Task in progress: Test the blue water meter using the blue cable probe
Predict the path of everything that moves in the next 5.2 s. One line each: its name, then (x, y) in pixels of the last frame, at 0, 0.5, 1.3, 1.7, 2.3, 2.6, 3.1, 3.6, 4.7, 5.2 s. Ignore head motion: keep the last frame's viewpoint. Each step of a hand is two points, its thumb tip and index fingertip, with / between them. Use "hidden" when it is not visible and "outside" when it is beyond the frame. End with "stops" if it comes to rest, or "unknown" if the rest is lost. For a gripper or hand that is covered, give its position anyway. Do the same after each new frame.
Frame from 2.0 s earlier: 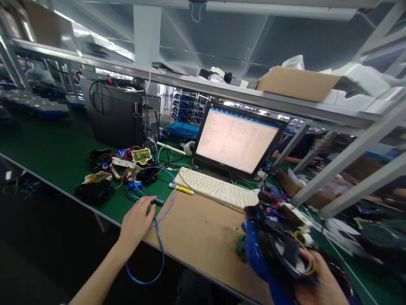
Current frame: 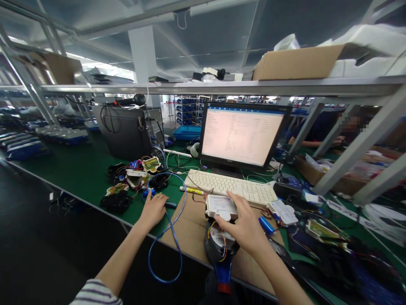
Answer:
blue cable probe: (169, 204) (195, 198) (214, 203) (213, 185) (216, 188) stops
black computer mouse: (379, 274) (379, 274) (379, 274) (379, 274) (379, 274) (379, 274) (379, 274) hidden (365, 253) (366, 254)
left hand: (163, 206)/(170, 202) (184, 201)/(188, 195) (211, 209)/(200, 194) (214, 189)/(212, 176) (215, 194)/(214, 182) (216, 194)/(214, 183) (213, 198)/(212, 186) stops
right hand: (219, 215)/(226, 192) (211, 215)/(210, 194) (220, 215)/(218, 207) (220, 218)/(230, 192) (218, 219)/(227, 193) (218, 219)/(228, 193) (219, 219)/(231, 192) (388, 247)/(383, 234) (355, 251)/(351, 236) (361, 251)/(356, 239)

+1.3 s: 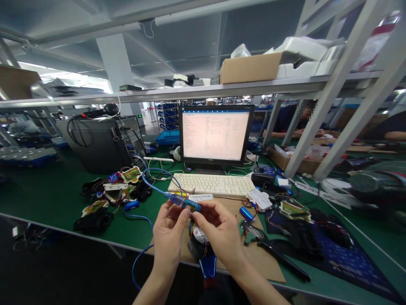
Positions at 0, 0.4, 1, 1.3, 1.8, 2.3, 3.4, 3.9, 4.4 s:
blue water meter with white module: (200, 240) (203, 238) (203, 236) (203, 236) (204, 237) (205, 229) stops
blue cable probe: (190, 204) (192, 187) (195, 189) stops
black computer mouse: (337, 233) (337, 233) (337, 233) (337, 233) (337, 233) hidden (325, 222) stops
left hand: (188, 211)/(178, 198) (192, 191)/(190, 178) (195, 195)/(193, 184) (195, 195)/(194, 184) (194, 200)/(192, 188) stops
right hand: (196, 214)/(194, 207) (201, 217)/(210, 190) (200, 219)/(207, 192) (200, 218)/(207, 192) (200, 219)/(210, 190) (336, 213)/(333, 203) (319, 222)/(315, 210) (323, 222)/(319, 212) (322, 222)/(318, 212)

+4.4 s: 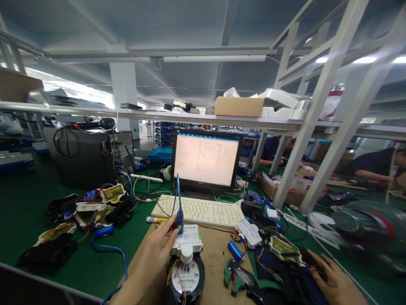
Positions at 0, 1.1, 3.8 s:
black computer mouse: (317, 265) (315, 265) (331, 281)
right hand: (312, 264)/(308, 251) (313, 263)/(307, 251) (332, 275)/(347, 258)

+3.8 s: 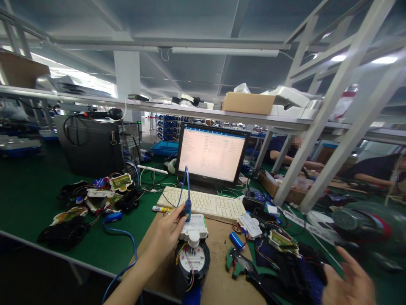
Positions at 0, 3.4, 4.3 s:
blue cable probe: (187, 209) hidden (188, 267)
right hand: (328, 265)/(344, 251) outside (235, 243)/(230, 244)

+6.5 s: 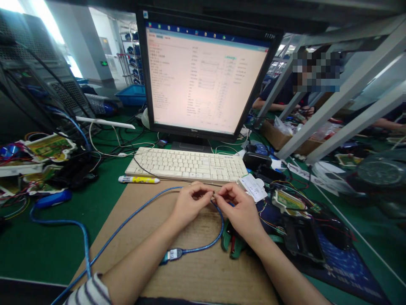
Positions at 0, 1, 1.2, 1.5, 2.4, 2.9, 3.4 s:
left hand: (213, 193)/(214, 195) (213, 192)/(211, 196) (214, 193)/(213, 197) (213, 194)/(212, 197) (215, 196)/(213, 198) (214, 199)/(210, 200) (212, 200)/(211, 206)

